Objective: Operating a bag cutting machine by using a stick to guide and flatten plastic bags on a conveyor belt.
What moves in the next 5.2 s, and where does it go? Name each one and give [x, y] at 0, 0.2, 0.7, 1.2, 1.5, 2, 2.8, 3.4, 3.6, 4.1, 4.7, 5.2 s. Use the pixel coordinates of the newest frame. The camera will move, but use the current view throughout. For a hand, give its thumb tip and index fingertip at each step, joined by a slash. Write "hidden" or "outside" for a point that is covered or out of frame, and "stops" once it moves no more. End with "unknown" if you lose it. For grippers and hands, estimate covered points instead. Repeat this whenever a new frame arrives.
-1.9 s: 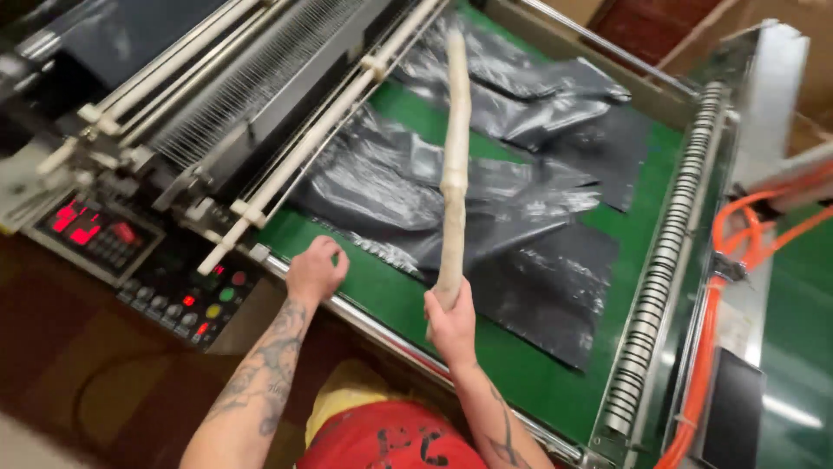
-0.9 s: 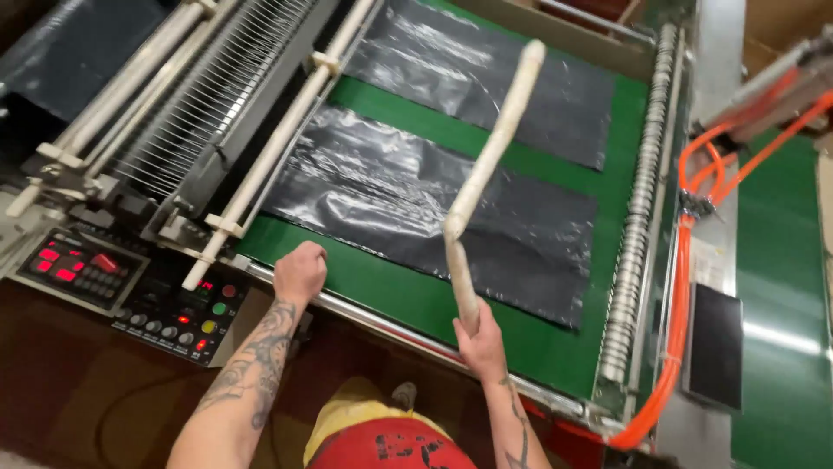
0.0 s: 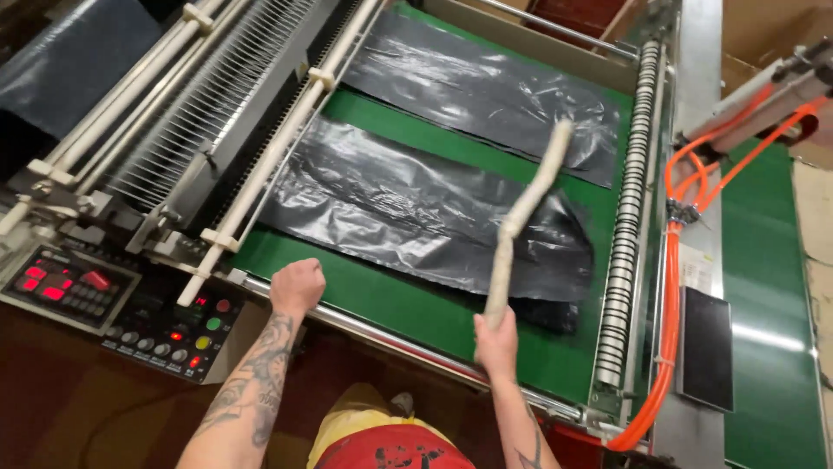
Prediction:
long bent white wrapped stick: [514, 221] [543, 234] [419, 201] [353, 178] [466, 186] [495, 222] [382, 175] [457, 212] [582, 235] [546, 237] [359, 147] [376, 147]
left hand: [313, 273]/[316, 280] [314, 274]/[317, 280] [313, 272]/[312, 286] [315, 273]/[319, 279] [315, 272]/[317, 277] [321, 276]/[322, 278] [312, 269]/[319, 274] [308, 269]/[305, 283] [308, 271]/[305, 285] [300, 271]/[300, 288] [310, 272]/[315, 275] [310, 271]/[311, 276]
right hand: [478, 315]/[499, 303] [490, 320]/[510, 312] [430, 335]/[438, 310] [381, 302]/[387, 276] [433, 288]/[454, 273] [462, 328]/[486, 309] [398, 305]/[402, 289] [449, 330]/[478, 304] [509, 314]/[513, 303] [549, 226]/[532, 224] [401, 273]/[416, 234] [400, 273]/[423, 237]

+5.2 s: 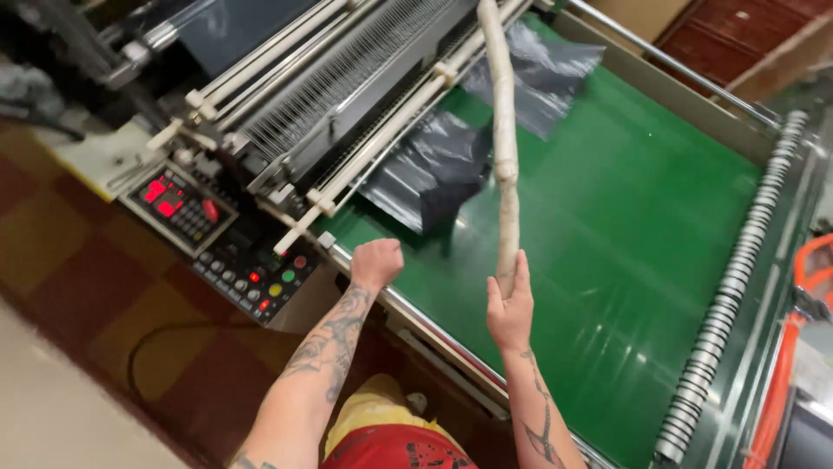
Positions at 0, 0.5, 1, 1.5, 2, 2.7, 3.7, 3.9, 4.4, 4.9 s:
long bent white wrapped stick: [505, 154] [636, 283] [563, 257] [542, 215] [497, 145] [605, 255] [529, 157] [514, 145] [615, 270] [609, 232]
right hand: [491, 279]/[524, 252] [554, 356]/[595, 345] [513, 392]/[546, 373] [511, 340]/[543, 317] [478, 268]/[508, 243] [547, 346]/[582, 343] [483, 281]/[493, 276] [474, 272]/[485, 266] [542, 344]/[554, 347] [522, 334]/[538, 328]

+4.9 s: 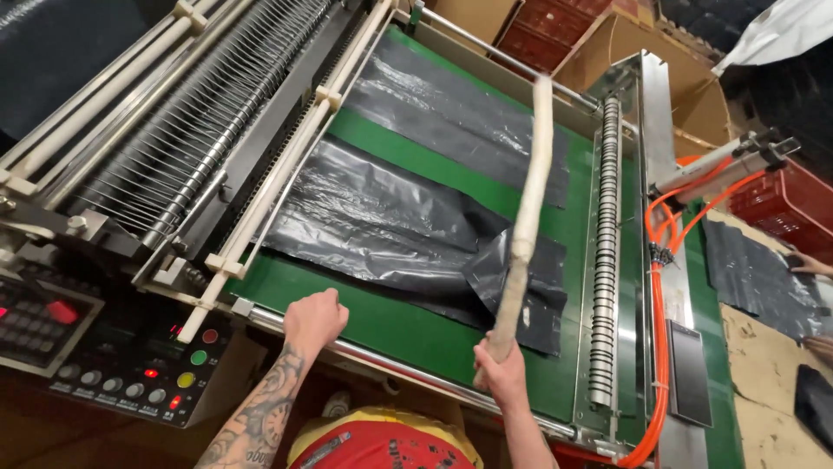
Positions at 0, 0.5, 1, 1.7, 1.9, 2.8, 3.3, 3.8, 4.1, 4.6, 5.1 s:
long bent white wrapped stick: [526, 234] [429, 164] [481, 179] [444, 181] [383, 147] [543, 235] [505, 226] [363, 165] [388, 141] [543, 253] [459, 216]
left hand: [335, 306]/[328, 315] [337, 307]/[330, 310] [336, 305]/[329, 308] [466, 269]/[452, 248] [420, 222]/[412, 204] [543, 255]/[530, 232] [496, 246]/[493, 244] [325, 255]/[311, 222] [378, 185]/[370, 157] [547, 264]/[540, 249] [460, 249]/[459, 236]
right hand: [476, 345]/[487, 335] [414, 304]/[423, 288] [431, 260]/[451, 259] [420, 362]/[436, 340] [486, 311]/[524, 295] [523, 364]/[521, 382] [520, 370]/[516, 383] [509, 376]/[511, 395] [518, 378]/[516, 397] [507, 381]/[511, 394] [445, 365]/[444, 346]

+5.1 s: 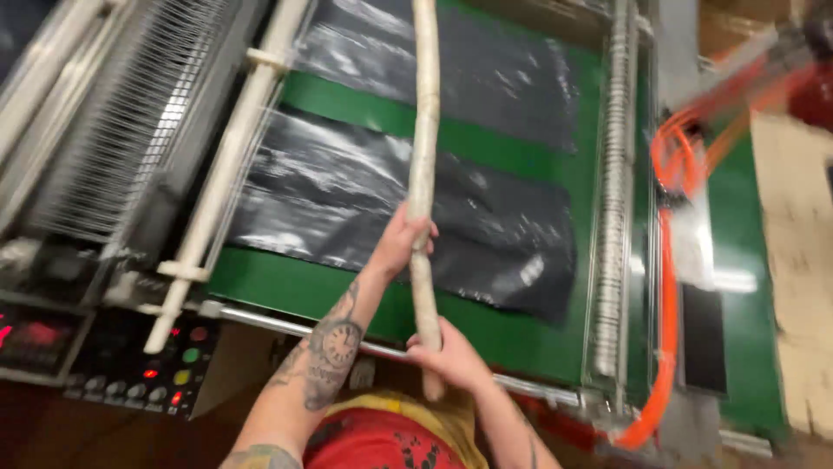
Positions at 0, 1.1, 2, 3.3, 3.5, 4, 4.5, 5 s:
long bent white wrapped stick: [422, 182] [540, 226] [370, 143] [455, 205] [392, 166] [353, 122] [532, 216] [429, 159]
left hand: [425, 221]/[426, 205] [290, 286]/[277, 293] [279, 283]/[271, 293] [276, 275]/[265, 300] [274, 279]/[266, 294] [273, 283]/[265, 292] [275, 276]/[265, 297] [277, 273]/[264, 295]
right hand: [420, 346]/[422, 324] [496, 284]/[505, 289] [375, 280]/[393, 237] [416, 313]/[422, 294] [394, 296]/[404, 272] [356, 249]/[366, 237] [488, 295]/[498, 295] [409, 279]/[417, 272]

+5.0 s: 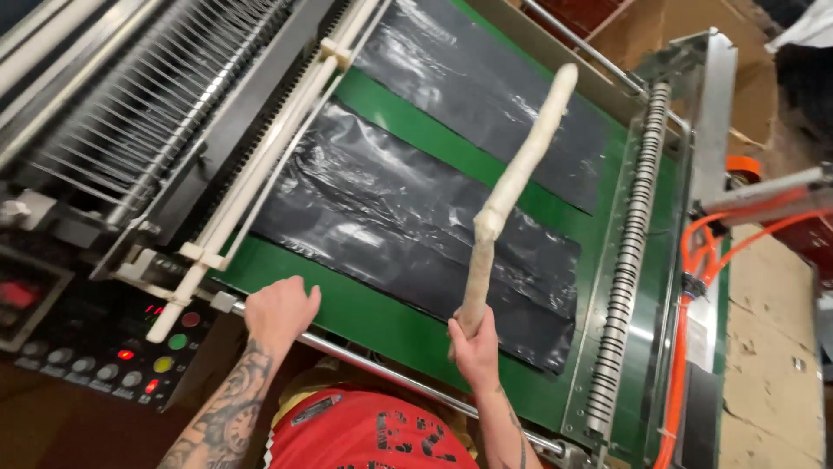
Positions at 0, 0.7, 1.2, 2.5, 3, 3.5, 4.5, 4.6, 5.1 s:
long bent white wrapped stick: [497, 208] [452, 168] [539, 261] [497, 175] [571, 425] [468, 202] [389, 186] [409, 190] [542, 277]
left hand: [317, 287]/[297, 307] [314, 292]/[298, 300] [311, 287]/[293, 311] [293, 298]/[303, 299] [285, 287]/[286, 313] [285, 290]/[293, 308] [291, 294]/[297, 299] stops
right hand: [453, 320]/[461, 315] [407, 280]/[417, 272] [502, 358]/[518, 345] [451, 344]/[461, 337] [541, 387]/[558, 395] [423, 322]/[436, 328] [402, 313]/[413, 305] [404, 309]/[414, 299] [487, 343]/[500, 344]

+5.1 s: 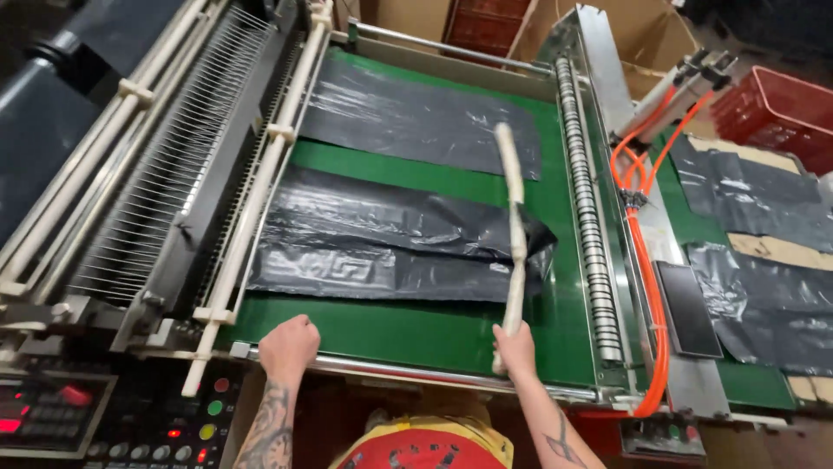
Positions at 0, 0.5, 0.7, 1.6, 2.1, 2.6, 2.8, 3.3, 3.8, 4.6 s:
long bent white wrapped stick: [518, 248] [513, 255] [511, 253] [363, 192] [501, 238] [490, 237] [436, 230] [356, 197] [520, 236] [383, 205]
right hand: [493, 323]/[507, 321] [480, 334]/[492, 339] [480, 335]/[492, 339] [391, 306]/[400, 303] [474, 313]/[488, 312] [466, 339]/[477, 319] [445, 340]/[450, 321] [393, 318]/[396, 308] [489, 314]/[501, 310] [420, 326]/[425, 313]

